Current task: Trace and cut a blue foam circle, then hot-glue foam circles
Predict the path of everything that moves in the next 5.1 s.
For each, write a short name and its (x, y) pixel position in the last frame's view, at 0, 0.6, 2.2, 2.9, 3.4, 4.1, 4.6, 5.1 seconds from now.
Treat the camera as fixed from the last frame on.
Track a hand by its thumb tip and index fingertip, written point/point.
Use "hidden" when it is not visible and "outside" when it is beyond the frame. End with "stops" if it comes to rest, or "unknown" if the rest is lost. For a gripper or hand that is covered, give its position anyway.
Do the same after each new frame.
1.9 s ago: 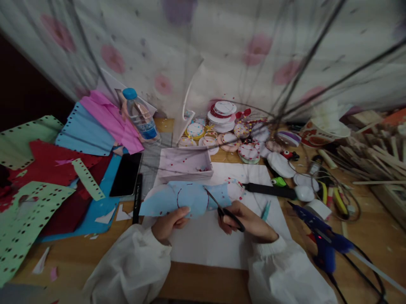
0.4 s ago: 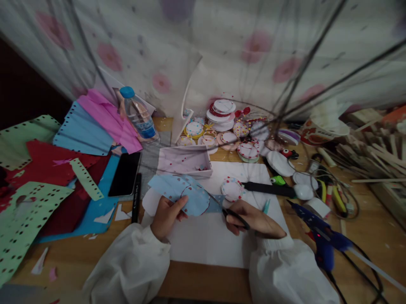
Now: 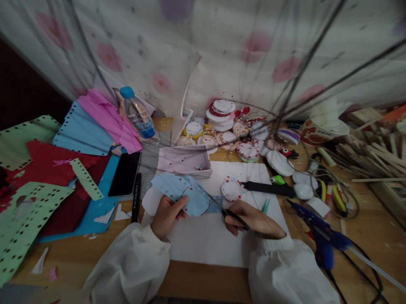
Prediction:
light blue foam circle: (195, 200) (197, 202) (197, 205) (199, 208) (196, 205) (194, 215) (184, 215) (188, 225)
black-handled scissors: (226, 212) (226, 211) (224, 213) (225, 213) (225, 211) (226, 209) (237, 244) (233, 231)
left hand: (191, 198)/(184, 209) (192, 200)/(186, 207) (194, 200)/(189, 204) (195, 201)/(186, 207) (192, 197)/(185, 202) (193, 204)/(190, 197) (184, 202)/(188, 198) (188, 211)/(194, 201)
right hand: (225, 218)/(237, 235) (225, 218)/(236, 235) (221, 224)/(236, 235) (223, 221)/(236, 236) (225, 219)/(236, 237) (225, 216)/(237, 234) (243, 251)/(261, 269) (241, 239)/(256, 261)

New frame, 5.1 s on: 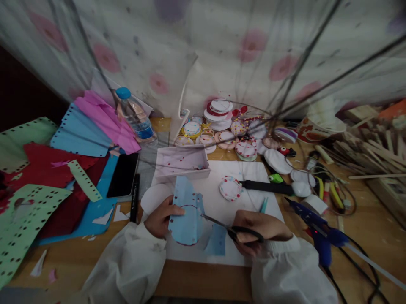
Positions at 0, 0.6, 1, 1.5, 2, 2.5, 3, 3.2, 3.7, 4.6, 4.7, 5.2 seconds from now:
light blue foam circle: (187, 225) (190, 231) (192, 233) (192, 233) (191, 232) (205, 191) (221, 198) (192, 199) (183, 202) (186, 206) stops
black-handled scissors: (231, 230) (226, 228) (225, 229) (224, 228) (223, 227) (219, 212) (219, 215) (214, 203) (203, 207) (211, 217) stops
left hand: (186, 211)/(192, 201) (191, 217)/(196, 208) (194, 220)/(196, 213) (195, 220)/(195, 214) (192, 218)/(194, 210) (166, 204)/(196, 199) (168, 209)/(192, 208) (174, 228)/(189, 196) (185, 199)/(187, 206) (193, 206)/(185, 217) (193, 205)/(184, 217) (196, 207)/(188, 215)
right hand: (238, 237)/(254, 259) (229, 235)/(246, 255) (228, 234)/(244, 256) (229, 235)/(243, 254) (227, 234)/(243, 253) (222, 219)/(228, 242) (215, 223)/(224, 233) (214, 207)/(223, 216) (205, 216)/(213, 223) (212, 224)/(215, 243) (212, 223)/(217, 243) (212, 221)/(214, 240)

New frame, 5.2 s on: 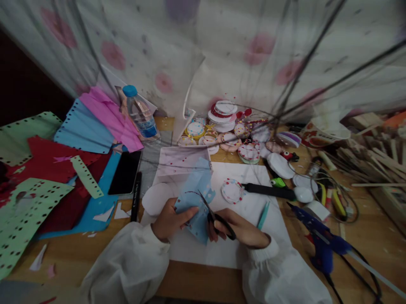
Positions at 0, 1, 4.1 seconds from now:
left hand: (198, 208)/(189, 216) (190, 198)/(182, 211) unknown

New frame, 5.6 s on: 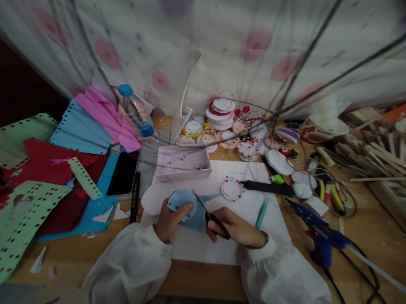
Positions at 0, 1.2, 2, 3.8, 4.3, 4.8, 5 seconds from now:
black-handled scissors: (209, 216) (212, 214) (211, 218) (210, 219) (210, 219) (211, 218) (223, 205)
long perforated light blue foam scrap: (198, 216) (198, 216) (198, 216) (198, 216) (198, 216) (198, 216) (207, 203)
left hand: (192, 202)/(189, 210) (192, 202)/(187, 200) (188, 200)/(184, 202) unknown
right hand: (210, 223)/(216, 242) (215, 219)/(218, 244) (209, 226)/(222, 240) (210, 226)/(221, 245) (209, 228)/(221, 246) (216, 228)/(217, 245) (215, 225)/(203, 219)

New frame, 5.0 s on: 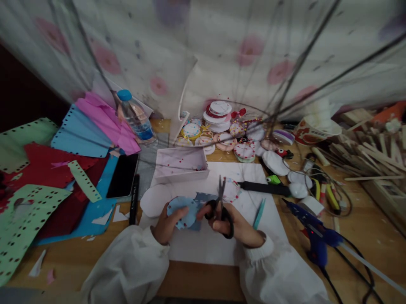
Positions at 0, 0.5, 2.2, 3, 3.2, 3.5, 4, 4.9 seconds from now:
light blue foam circle: (181, 212) (190, 228) (270, 214) (228, 227) (200, 231) (199, 237) (197, 240) (199, 256)
black-handled scissors: (219, 205) (214, 209) (314, 236) (274, 240) (238, 235) (236, 240) (233, 201) (228, 198)
white foam circle with red dots: (230, 190) (230, 190) (230, 190) (201, 216) (193, 220) (196, 226) (194, 231) (194, 247)
long perforated light blue foam scrap: (203, 203) (204, 204) (14, 200) stops
left hand: (187, 206)/(187, 205) (202, 223)/(198, 231) unknown
right hand: (211, 225)/(200, 219) (200, 227)/(204, 220) (278, 220)/(282, 217) (245, 236)/(242, 227) (216, 236)/(212, 228) (217, 240)/(211, 234) (230, 210)/(235, 212) (211, 252)/(211, 245)

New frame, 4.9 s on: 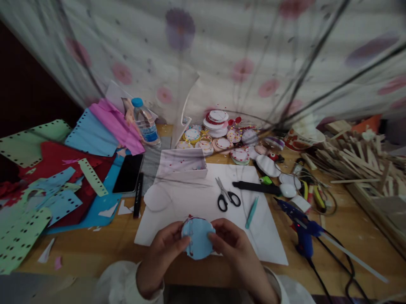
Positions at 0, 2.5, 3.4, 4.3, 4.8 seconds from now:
light blue foam circle: (199, 238) (208, 199) stops
white foam circle with red dots: (194, 230) (183, 221) (191, 194) (195, 193) (185, 191)
blue hot glue gun: (301, 226) (310, 227) (250, 178) (232, 196) (245, 189)
left hand: (192, 235)/(197, 228) (178, 211)/(189, 208) (183, 180)/(199, 184) (189, 194)/(197, 181) (172, 188)/(189, 180)
right hand: (209, 233)/(209, 230) (305, 236)/(312, 244) (239, 185)/(247, 185) (221, 198)/(227, 198) (229, 192)/(240, 191)

